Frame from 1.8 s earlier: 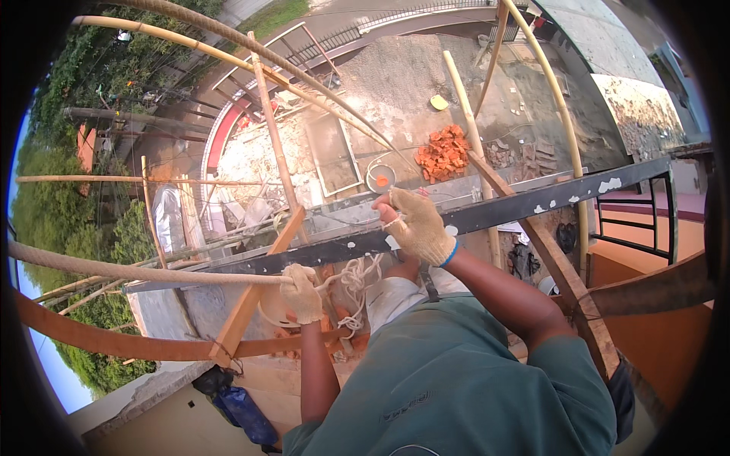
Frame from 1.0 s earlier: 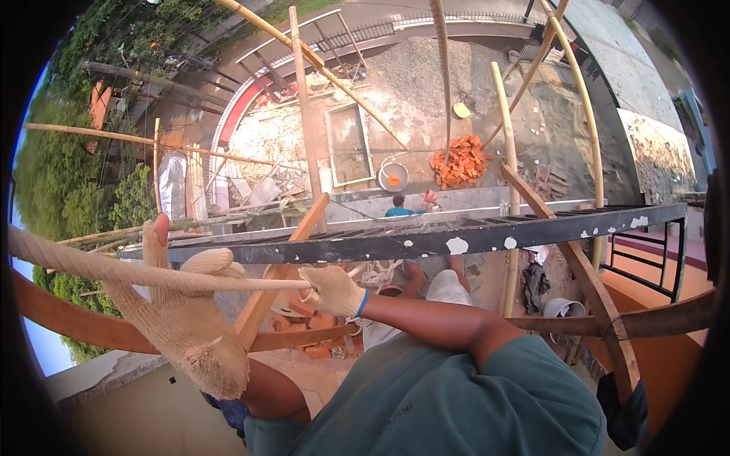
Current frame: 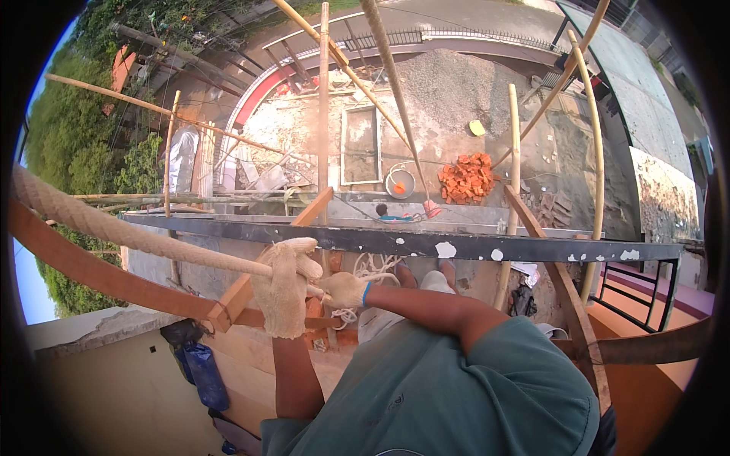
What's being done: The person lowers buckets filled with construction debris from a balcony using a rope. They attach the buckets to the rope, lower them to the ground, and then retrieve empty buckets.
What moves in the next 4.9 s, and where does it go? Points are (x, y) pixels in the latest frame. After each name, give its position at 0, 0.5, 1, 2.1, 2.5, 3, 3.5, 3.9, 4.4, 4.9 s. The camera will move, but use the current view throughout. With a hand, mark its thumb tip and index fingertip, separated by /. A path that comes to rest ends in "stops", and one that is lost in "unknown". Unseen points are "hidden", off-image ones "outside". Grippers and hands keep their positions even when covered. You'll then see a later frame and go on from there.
thick rope with metal hook: (260, 270) (283, 266) (286, 270) (268, 267) (261, 238) (287, 226) (252, 242) (269, 293) (265, 312) hidden
stack of red buckets: (431, 209) (420, 213) (409, 217) (421, 207) (416, 202) (411, 185) (392, 171) (397, 185) (401, 165) (406, 434)
left hand: (287, 253)/(273, 229) (309, 275)/(301, 264) (318, 268)/(324, 263) (328, 279)/(319, 268) (273, 221)/(296, 230) (326, 266)/(309, 246) (269, 220)/(289, 232) (283, 276)/(298, 282) (286, 298)/(293, 305) (442, 332)/(403, 284)
right hand: (325, 297)/(325, 291) (283, 279)/(295, 277) (297, 277)/(296, 262) (268, 276)/(275, 273) (329, 281)/(325, 268) (287, 240)/(293, 238) (391, 171)/(425, 140) (381, 132)/(388, 136) (459, 52)/(443, 90) unknown

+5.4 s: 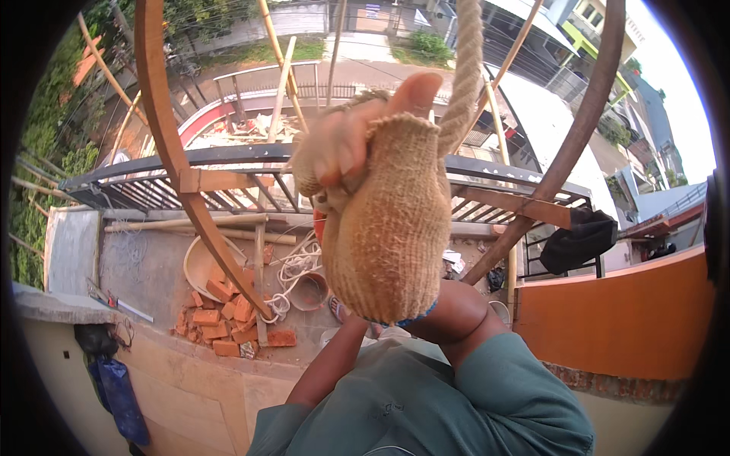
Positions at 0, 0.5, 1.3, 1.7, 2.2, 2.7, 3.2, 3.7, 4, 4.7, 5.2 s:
thick rope with metal hook: (456, 120) (285, 321) (292, 322) (342, 278) (326, 268) (334, 295) (345, 296) (326, 293) (318, 268) (352, 301) (351, 297)
stack of red buckets: (319, 226) (273, 372) (286, 423) (266, 400) stops
cement-stained red bucket: (308, 291) (308, 291) (308, 291) (308, 291) (308, 291) (322, 324) (318, 335) stops
red bucket with wire handle: hidden hidden outside outside outside outside outside (329, 349) (333, 338) (319, 336) (319, 336)
left hand: (389, 248)/(370, 233) (293, 360)/(282, 356) (281, 410)/(287, 413) (276, 388)/(274, 391) outside outside outside (311, 370)/(307, 368) (317, 356)/(318, 355) (345, 329)/(326, 327) (342, 350)/(332, 352)
right hand: (427, 132)/(391, 196) (240, 295)/(254, 285) (290, 325)/(294, 318) (331, 277)/(335, 274) (327, 277)/(330, 277) (337, 310)/(341, 312) (336, 305)/(346, 304) (324, 314)/(321, 309) (315, 279)/(316, 275) (349, 310)/(349, 309) (347, 306)/(347, 305)

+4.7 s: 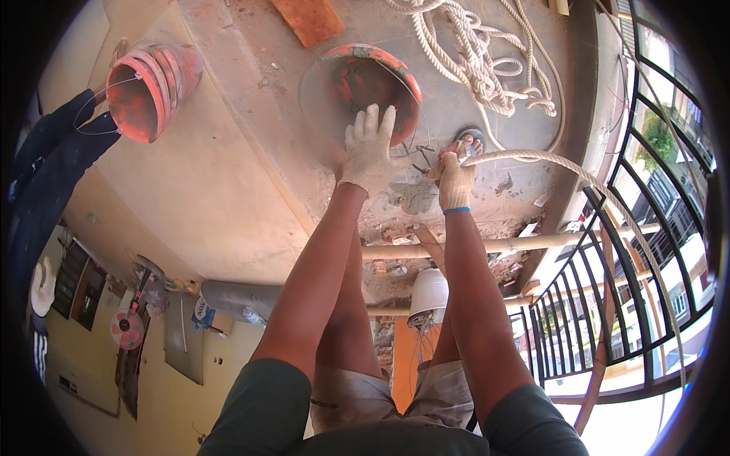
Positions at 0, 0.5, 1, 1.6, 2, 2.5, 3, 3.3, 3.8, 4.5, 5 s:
thick rope with metal hook: (479, 158) (507, 189) (527, 233) (522, 284) hidden hidden hidden hidden hidden hidden hidden
cement-stained red bucket: (365, 93) (365, 93) (365, 93) (386, 93) (504, 242) hidden hidden hidden hidden hidden hidden
red bucket with wire handle: (360, 98) (360, 98) (360, 98) (379, 100) (489, 251) hidden hidden hidden hidden hidden hidden
left hand: (407, 156)/(396, 107) (357, 175)/(340, 151) (372, 154)/(360, 126) (433, 155)/(430, 122) (529, 316)/(532, 300) unknown
right hand: (454, 152)/(455, 150) (479, 174)/(481, 172) (514, 205)/(503, 216) (490, 243)/(476, 263) unknown

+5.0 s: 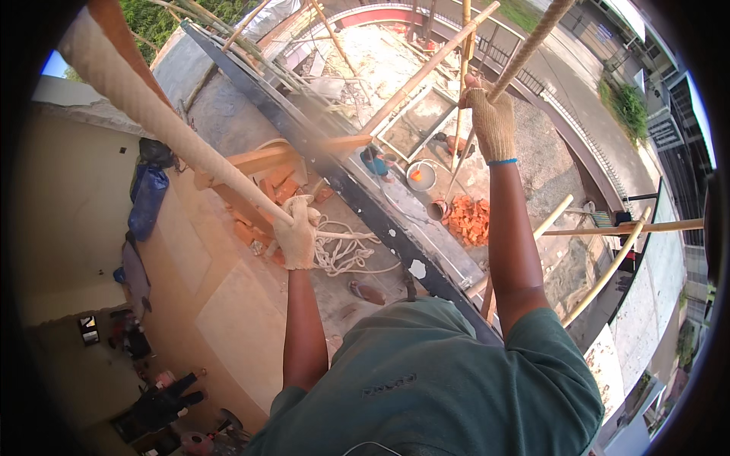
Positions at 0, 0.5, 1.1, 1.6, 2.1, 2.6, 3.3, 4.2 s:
thick rope with metal hook: (283, 217) (268, 239) (279, 245) (277, 249) (195, 230) (218, 229) (351, 234) (300, 261)
cement-stained red bucket: (438, 210) (418, 208) (407, 198) (408, 198) (418, 206) (418, 206) hidden hidden
red bucket with wire handle: (437, 210) (417, 207) (407, 198) (408, 198) (418, 206) (418, 206) hidden hidden
left hand: (301, 200)/(311, 200) (278, 220)/(286, 220) (294, 225)/(300, 223) (296, 235)/(297, 230) (225, 202)/(221, 187) (241, 211)/(251, 210) (351, 258)/(338, 246) (314, 347)/(319, 346)
right hand: (466, 77)/(464, 104) (396, 34)/(393, 52) outside outside (451, 137)/(450, 153) (468, 196)/(471, 202) (358, 230)/(379, 167) (329, 238)/(338, 236)

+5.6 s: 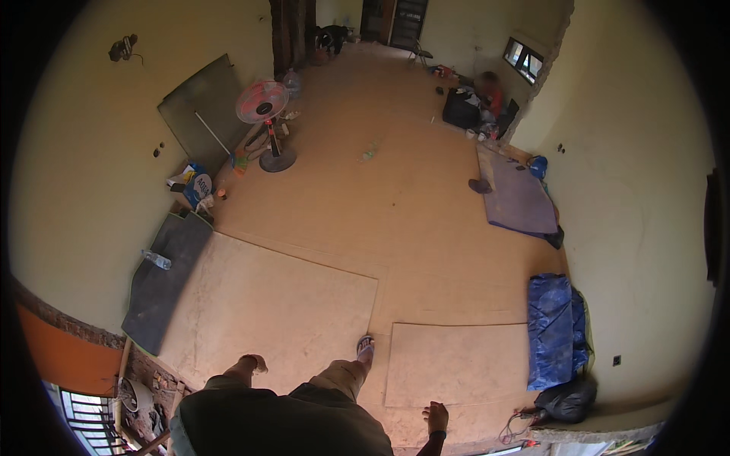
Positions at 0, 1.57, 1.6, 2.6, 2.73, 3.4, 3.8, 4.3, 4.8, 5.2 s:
left hand: (273, 368)/(270, 367) (394, 100)/(393, 104) (393, 96)/(392, 100) (333, 56)/(332, 60) (329, 55)/(329, 59) (323, 66)/(323, 69) (310, 44)/(303, 45) (337, 52)/(341, 53) (358, 54)/(360, 55) (380, 63)/(382, 63)
right hand: (434, 407)/(430, 405) (452, 169)/(453, 174) (450, 165)/(450, 170) (396, 89)/(396, 91) (393, 87)/(393, 89) (356, 49)/(356, 51) (361, 54)/(363, 57) (334, 49)/(335, 50) (337, 53)/(337, 55) (338, 54)/(340, 55)

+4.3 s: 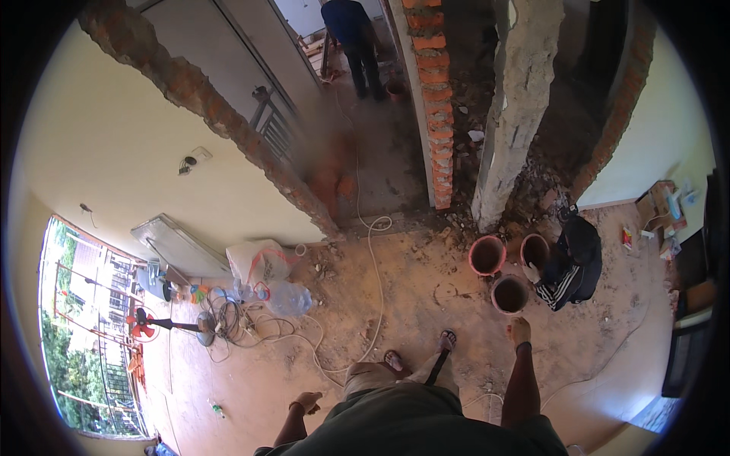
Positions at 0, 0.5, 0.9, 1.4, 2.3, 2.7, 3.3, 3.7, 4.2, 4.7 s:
left hand: (323, 393)/(322, 401) (346, 439)/(353, 444) outside (249, 439)/(255, 439) (239, 453)/(247, 455) (200, 445)/(206, 447) (167, 415)/(171, 418) (134, 366)/(136, 365) (150, 408)/(151, 408) (131, 368)/(135, 371)
right hand: (507, 325)/(507, 326) (458, 353)/(464, 352) (414, 374)/(419, 376) (362, 370)/(370, 370) (206, 403)/(214, 401) (188, 399)/(196, 398) (175, 390)/(180, 391) (177, 402)/(181, 404) (137, 332)/(139, 333) (136, 339)/(138, 340)

